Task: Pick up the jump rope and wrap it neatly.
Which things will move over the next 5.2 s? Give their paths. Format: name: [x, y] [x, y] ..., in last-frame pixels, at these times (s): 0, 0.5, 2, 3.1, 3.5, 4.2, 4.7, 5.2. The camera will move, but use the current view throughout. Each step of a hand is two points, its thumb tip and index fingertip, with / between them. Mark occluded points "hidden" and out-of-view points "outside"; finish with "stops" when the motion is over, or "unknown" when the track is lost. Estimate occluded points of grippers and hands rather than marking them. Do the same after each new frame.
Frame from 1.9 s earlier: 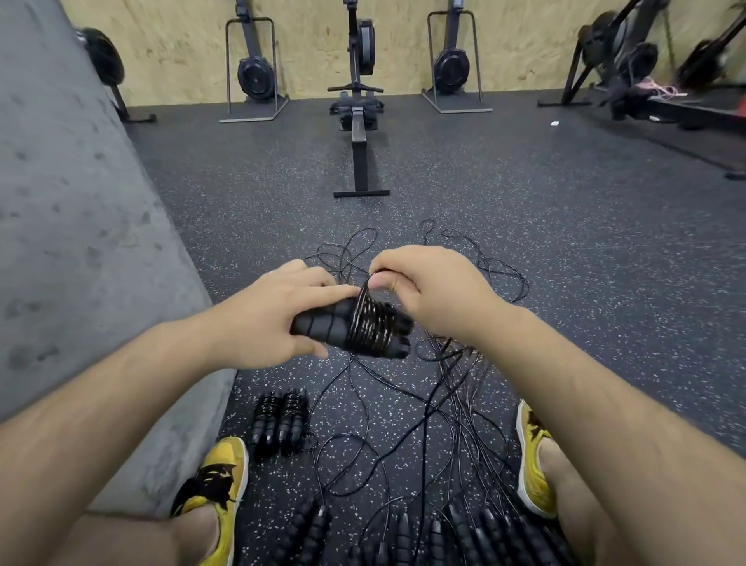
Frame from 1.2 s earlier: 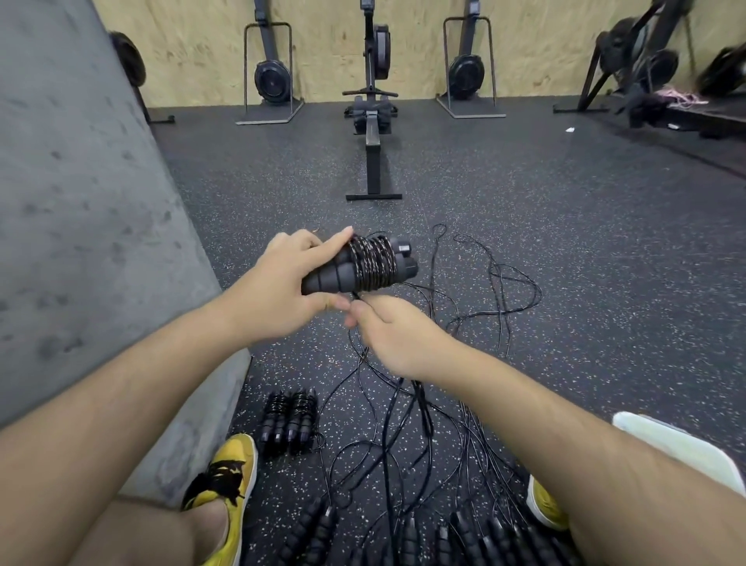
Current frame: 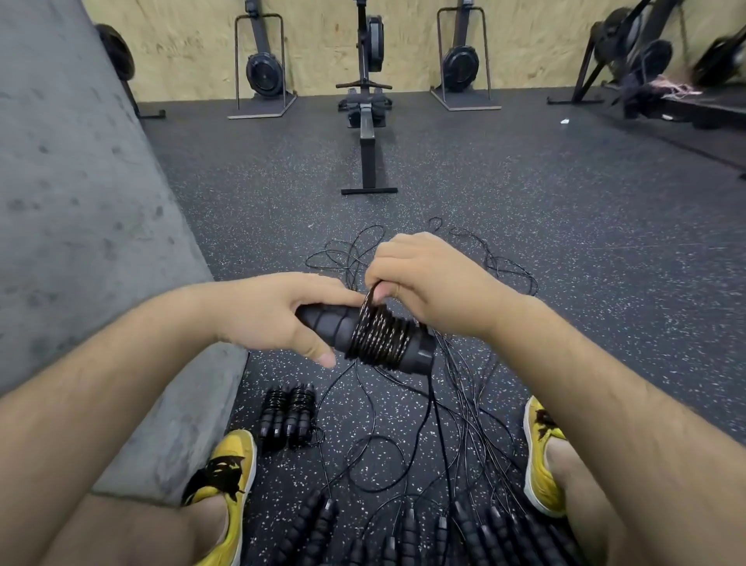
black jump rope: [368, 335] [375, 244] [344, 233] [353, 215] [341, 213] [345, 206] stops
left hand: [337, 363]/[375, 312] [360, 292]/[365, 222] [337, 244]/[347, 233] [347, 228]/[349, 171] [329, 215]/[336, 169] [326, 200]/[335, 157] [333, 198]/[342, 160] [345, 209]/[350, 164]
right hand: [368, 282]/[373, 290] [370, 280]/[355, 291] [392, 303]/[407, 265] [375, 260]/[367, 226] [389, 248]/[372, 211] [389, 246]/[373, 234] [377, 250]/[369, 254] [371, 258]/[365, 257]

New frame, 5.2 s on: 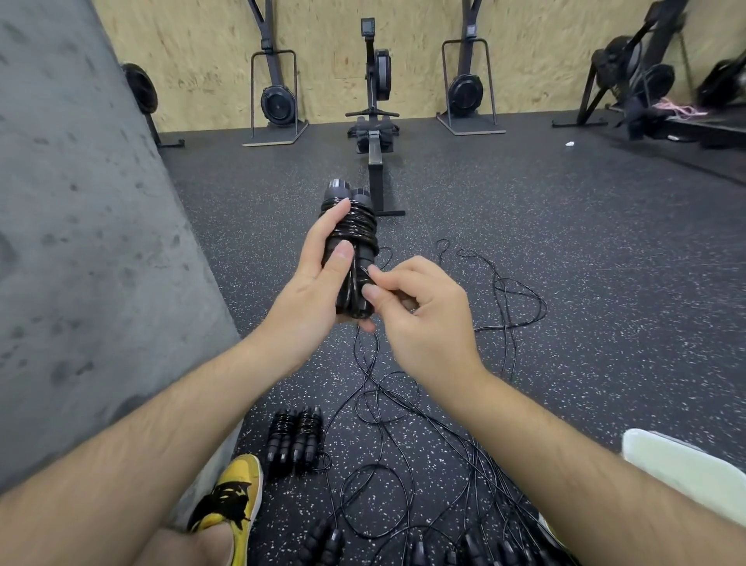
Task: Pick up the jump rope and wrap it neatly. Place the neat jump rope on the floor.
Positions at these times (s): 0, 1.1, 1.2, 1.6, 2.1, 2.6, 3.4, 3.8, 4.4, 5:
black jump rope: [353, 242] [346, 247] [345, 248] [360, 259] [373, 270] [359, 280] [321, 385] [336, 420] [300, 451] [284, 480]
left hand: [349, 243]/[354, 201] [359, 287]/[348, 210] [364, 287]/[349, 212] [366, 321]/[375, 238] [389, 333]/[398, 254] [356, 329]/[366, 262] [318, 409]/[320, 368] [327, 435]/[320, 422] [278, 435]/[281, 424] [329, 474]/[328, 476]
right hand: [374, 289]/[368, 287] [365, 288]/[350, 286] [368, 282]/[354, 275] [369, 292]/[366, 289] [387, 289]/[393, 281] [344, 303]/[373, 286] [327, 398]/[331, 373] [337, 429]/[345, 411] [302, 462]/[311, 439] [336, 473]/[334, 469]

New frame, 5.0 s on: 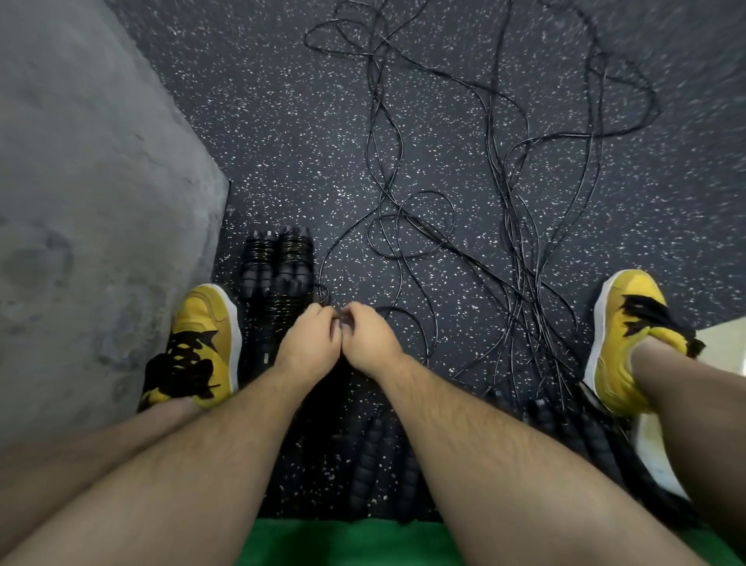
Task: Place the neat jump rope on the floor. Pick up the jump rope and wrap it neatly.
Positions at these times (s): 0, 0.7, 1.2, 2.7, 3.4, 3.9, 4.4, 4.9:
black jump rope: [332, 391] [382, 406] [395, 375] [387, 396] [382, 428] outside hidden outside
left hand: [335, 323]/[334, 322] [415, 368]/[408, 351] [388, 282]/[404, 291] [389, 288]/[405, 284] [404, 259]/[422, 252] outside/[515, 18] outside outside
right hand: [344, 323]/[341, 316] [399, 327]/[416, 321] [417, 344]/[408, 352] [397, 233]/[383, 240] [400, 213]/[393, 230] [516, 14]/[497, 27] outside unknown

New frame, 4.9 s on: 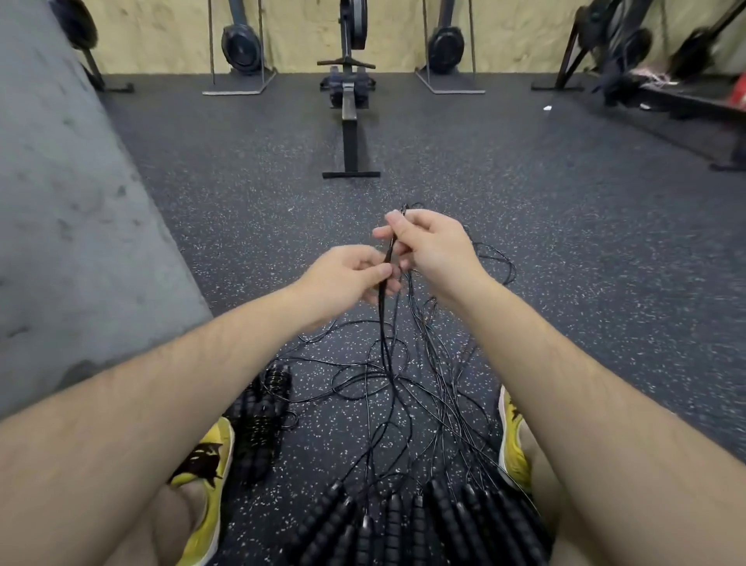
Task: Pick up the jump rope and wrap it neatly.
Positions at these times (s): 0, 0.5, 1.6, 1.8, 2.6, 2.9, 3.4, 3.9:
black jump rope: [323, 518] [314, 515] [374, 398] [380, 375] [359, 358] [363, 338] [368, 324] [366, 301]
left hand: [385, 269]/[394, 273] [365, 223]/[383, 241] [356, 291]/[359, 294] [360, 237]/[360, 247] [352, 233]/[356, 251] [356, 224]/[372, 232] [364, 271]/[360, 285] [361, 229]/[370, 238]
right hand: [395, 220]/[386, 235] [369, 261]/[369, 271] [363, 221]/[368, 245] [370, 276]/[354, 262] [355, 283]/[351, 275] [356, 258]/[359, 271] [370, 227]/[372, 248] [342, 291]/[361, 279]

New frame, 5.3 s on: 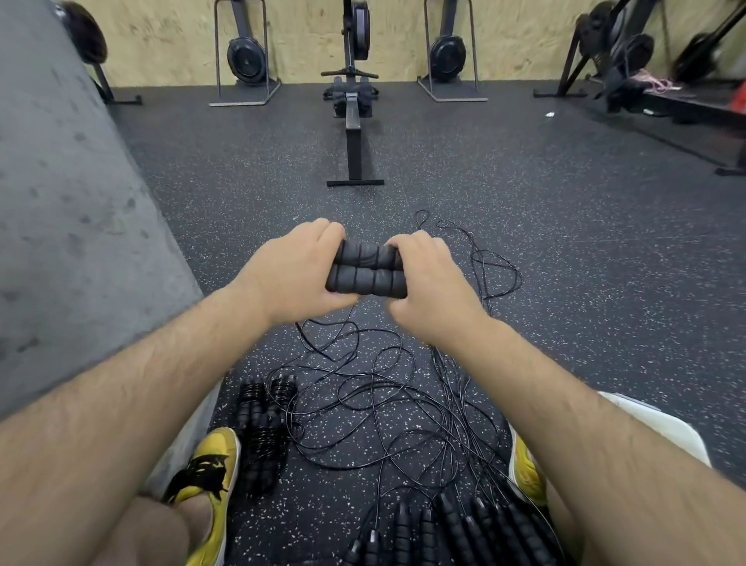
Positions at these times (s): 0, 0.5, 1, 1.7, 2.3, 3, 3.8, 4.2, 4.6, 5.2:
black jump rope: [367, 270] [372, 267] [378, 236] [321, 256] [341, 252] [357, 290] [327, 242] [340, 290] [375, 300] [340, 249]
left hand: [360, 291]/[336, 254] [382, 293]/[354, 248] [386, 261]/[366, 199] [318, 276]/[327, 210] [341, 277]/[340, 211] [359, 311]/[348, 265] [332, 269]/[315, 220] [344, 311]/[336, 269] [370, 324]/[376, 263] [337, 273]/[333, 221]
right hand: [397, 294]/[389, 257] [382, 290]/[393, 250] [378, 266]/[434, 206] [347, 274]/[356, 278] [360, 269]/[375, 268] [403, 240]/[408, 248] [348, 288]/[354, 318] [376, 270]/[379, 270] [396, 264]/[388, 269] [359, 285]/[354, 313]

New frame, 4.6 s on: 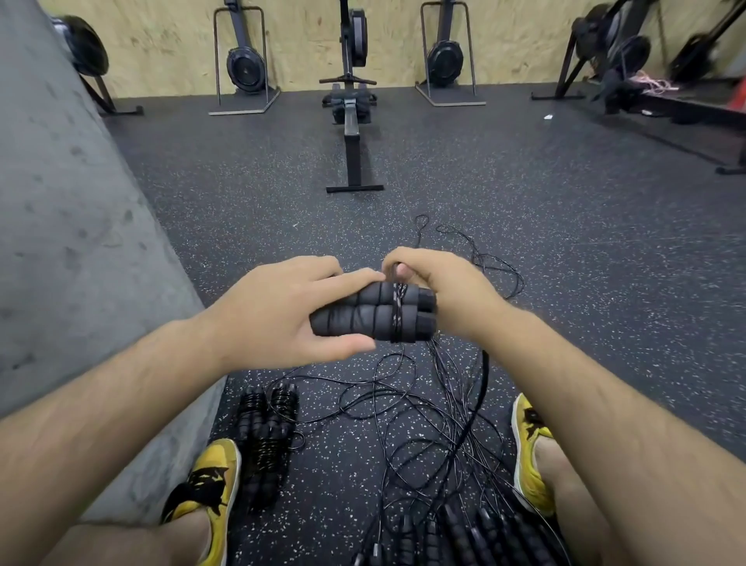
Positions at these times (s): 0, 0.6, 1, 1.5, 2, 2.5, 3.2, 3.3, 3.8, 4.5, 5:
black jump rope: [373, 312] [337, 260] [329, 289] [377, 312] [363, 259] [323, 272] [386, 286] [375, 270] [335, 258] [335, 281] [389, 319]
left hand: [367, 338]/[373, 275] [333, 285]/[330, 231] [329, 311]/[333, 262] [364, 337]/[380, 268] [355, 290]/[355, 222] [317, 294]/[317, 246] [372, 325]/[380, 252] [362, 307]/[364, 237] [326, 287]/[323, 233] [332, 307]/[339, 251] [364, 357]/[387, 281]
right hand: [393, 274]/[385, 279] [356, 296]/[352, 324] [364, 284]/[374, 294] [393, 264]/[394, 282] [373, 280]/[369, 303] [352, 300]/[361, 322] [405, 287]/[387, 278] [396, 291]/[388, 305] [342, 305]/[347, 333] [364, 292]/[381, 308] [404, 259]/[403, 273]

